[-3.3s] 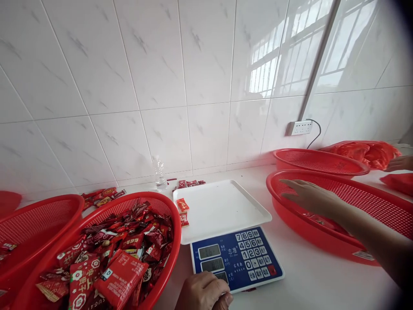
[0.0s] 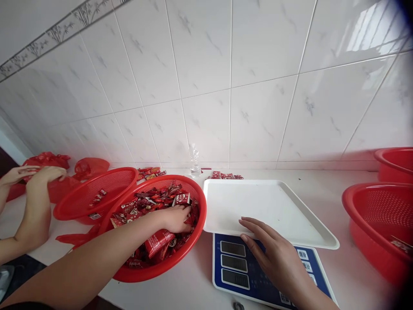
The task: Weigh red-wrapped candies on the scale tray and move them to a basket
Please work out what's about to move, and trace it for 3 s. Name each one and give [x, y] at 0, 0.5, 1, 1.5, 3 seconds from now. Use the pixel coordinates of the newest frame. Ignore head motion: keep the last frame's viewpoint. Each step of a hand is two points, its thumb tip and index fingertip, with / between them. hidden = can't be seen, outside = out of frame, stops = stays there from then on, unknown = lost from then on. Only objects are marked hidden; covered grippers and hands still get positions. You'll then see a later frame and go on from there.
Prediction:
orange-red candy packet: hidden hidden hidden [204, 199] [237, 212]
left hand: [193, 231]/[193, 213] [186, 220]/[188, 216] [194, 215]/[196, 209] [203, 190]/[202, 185] [190, 191]/[192, 192]

